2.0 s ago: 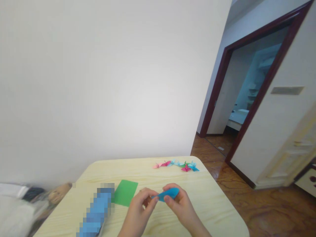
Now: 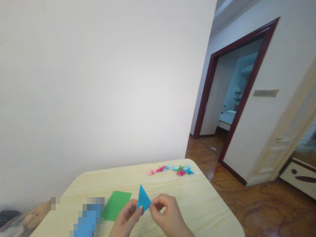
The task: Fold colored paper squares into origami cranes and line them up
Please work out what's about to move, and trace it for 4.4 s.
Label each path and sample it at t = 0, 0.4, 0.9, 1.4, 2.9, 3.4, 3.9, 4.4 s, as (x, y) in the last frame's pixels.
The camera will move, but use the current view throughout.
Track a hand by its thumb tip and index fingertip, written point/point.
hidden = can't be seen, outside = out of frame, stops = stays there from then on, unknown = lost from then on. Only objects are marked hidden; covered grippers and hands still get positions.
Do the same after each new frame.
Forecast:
blue origami paper: (143, 199) (140, 211) (145, 216) (150, 217) (149, 222) (155, 220) (156, 219) (151, 203)
left hand: (146, 207)/(144, 210) (142, 200)/(140, 199) (141, 203)/(140, 202) (148, 204)/(144, 213) (152, 207)/(148, 217) (151, 211)/(151, 214) (154, 211)/(151, 216) (146, 201)/(144, 200)
right hand: (152, 206)/(150, 211) (150, 212)/(147, 213) (150, 208)/(149, 210) (148, 204)/(151, 208) (151, 213)/(151, 216) (150, 207)/(153, 204) (151, 202)/(155, 205) (158, 192)/(153, 197)

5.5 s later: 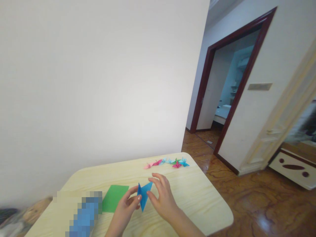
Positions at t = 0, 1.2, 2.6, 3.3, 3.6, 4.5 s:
blue origami paper: (144, 194) (146, 204) (149, 188) (148, 190) (144, 198) (145, 203)
left hand: (140, 194)/(140, 188) (139, 197)/(145, 195) (147, 196)/(144, 186) (145, 196)/(144, 186) (142, 193)/(138, 191) (138, 194)/(144, 191)
right hand: (150, 192)/(149, 180) (152, 189)/(146, 187) (157, 181)/(149, 188) (147, 194)/(145, 186) (152, 191)/(150, 179) (148, 196)/(144, 196)

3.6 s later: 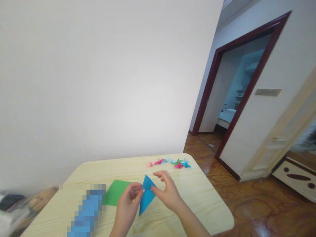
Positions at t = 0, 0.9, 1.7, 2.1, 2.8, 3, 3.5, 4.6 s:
blue origami paper: (147, 194) (148, 200) (144, 196) (147, 196) (139, 196) (138, 193) (142, 194) (140, 187)
left hand: (145, 189)/(141, 188) (141, 190)/(146, 188) (139, 187)/(146, 188) (146, 196)/(147, 189) (140, 191)/(140, 192) (139, 190)/(139, 191) (144, 192)/(143, 192) (136, 195)/(137, 188)
right hand: (154, 188)/(153, 177) (150, 192)/(147, 192) (151, 190)/(151, 185) (151, 189)/(151, 182) (148, 191)/(148, 189) (147, 192)/(147, 190) (149, 191)/(148, 185) (139, 197)/(138, 192)

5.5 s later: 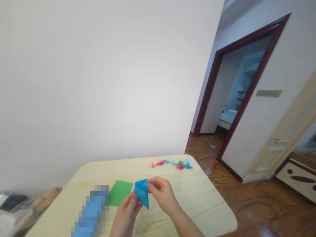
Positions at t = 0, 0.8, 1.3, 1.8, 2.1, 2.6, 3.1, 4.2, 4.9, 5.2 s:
blue origami paper: (142, 192) (149, 198) (149, 202) (143, 199) (145, 201) (142, 199) (140, 196) (141, 197) (142, 200) (144, 197)
left hand: (137, 193)/(141, 191) (145, 201)/(143, 194) (145, 200)/(147, 198) (138, 195)/(140, 194) (143, 199)/(142, 195) (140, 196)/(140, 200) (134, 192)/(136, 196) (138, 199)/(136, 196) (139, 198)/(138, 199) (143, 199)/(140, 200)
right hand: (146, 185)/(145, 184) (147, 195)/(144, 188) (144, 197)/(143, 196) (147, 194)/(147, 192) (147, 191)/(150, 193) (146, 192)/(148, 197) (143, 198)/(144, 201) (146, 189)/(146, 193) (146, 188)/(147, 192) (144, 199)/(145, 186)

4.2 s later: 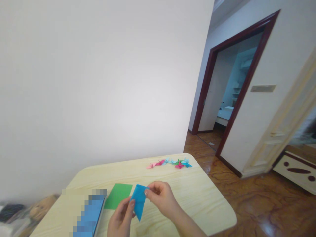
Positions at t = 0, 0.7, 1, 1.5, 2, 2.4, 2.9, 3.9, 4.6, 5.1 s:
blue origami paper: (139, 199) (141, 202) (142, 199) (147, 210) (145, 196) (144, 200) (151, 199) (147, 201) stops
left hand: (136, 201)/(135, 198) (137, 200)/(137, 201) (142, 200)/(139, 202) (146, 202)/(144, 209) (141, 195)/(140, 200) (141, 197)/(140, 202) (141, 203)/(141, 192) (146, 204)/(146, 199) (143, 202)/(145, 203) (143, 206)/(144, 203)
right hand: (145, 191)/(145, 195) (145, 190)/(146, 193) (142, 201)/(144, 187) (143, 202)/(144, 201) (139, 209)/(144, 191) (141, 206)/(145, 193) (152, 201)/(151, 191) (151, 197)/(150, 196) (147, 205)/(145, 205) (145, 206)/(144, 206)

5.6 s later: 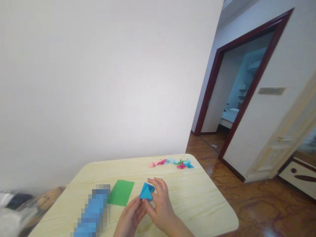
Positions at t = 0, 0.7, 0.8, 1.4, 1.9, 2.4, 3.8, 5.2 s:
blue origami paper: (147, 192) (144, 193) (145, 193) (142, 194) (140, 194) (140, 195) (141, 199) (145, 196)
left hand: (142, 199)/(144, 196) (140, 196)/(142, 195) (140, 196)/(143, 193) (139, 194)/(143, 191) (138, 193)/(139, 192) (138, 194)/(131, 193) (142, 197)/(140, 193) (141, 201)/(140, 201)
right hand: (146, 202)/(144, 199) (145, 206)/(143, 203) (146, 205)/(143, 202) (152, 192)/(150, 186) (147, 194)/(144, 186) (147, 195)/(149, 186) (147, 195)/(146, 194) (148, 192)/(151, 193)

